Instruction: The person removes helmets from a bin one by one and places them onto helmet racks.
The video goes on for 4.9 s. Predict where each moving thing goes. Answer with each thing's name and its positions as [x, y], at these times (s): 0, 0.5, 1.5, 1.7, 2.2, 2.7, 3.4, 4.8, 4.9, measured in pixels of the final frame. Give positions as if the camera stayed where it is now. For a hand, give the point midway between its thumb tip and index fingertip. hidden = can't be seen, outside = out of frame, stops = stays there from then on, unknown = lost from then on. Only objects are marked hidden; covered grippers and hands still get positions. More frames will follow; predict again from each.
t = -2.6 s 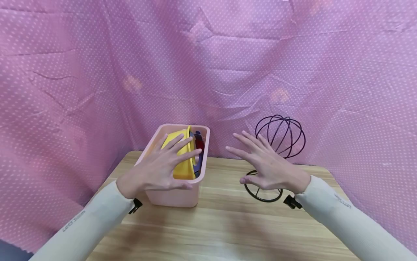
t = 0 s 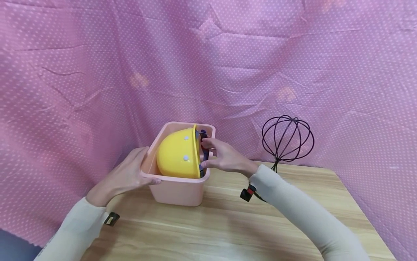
yellow hard hat: [179, 154] [178, 153] [177, 153] [178, 153] [177, 154] [179, 150] [179, 144] [224, 117] [228, 114]
right hand: [198, 153] [189, 158] [187, 160] [188, 157] [191, 152] [198, 144] [201, 137] [246, 111] [251, 109]

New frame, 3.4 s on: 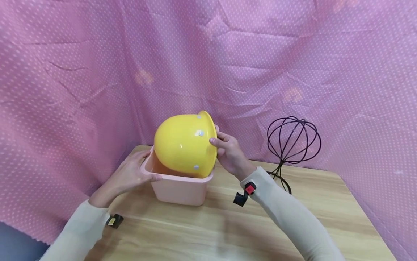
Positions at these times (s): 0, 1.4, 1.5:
yellow hard hat: [186, 144] [226, 115] [230, 112]
right hand: [206, 136] [254, 112] [259, 110]

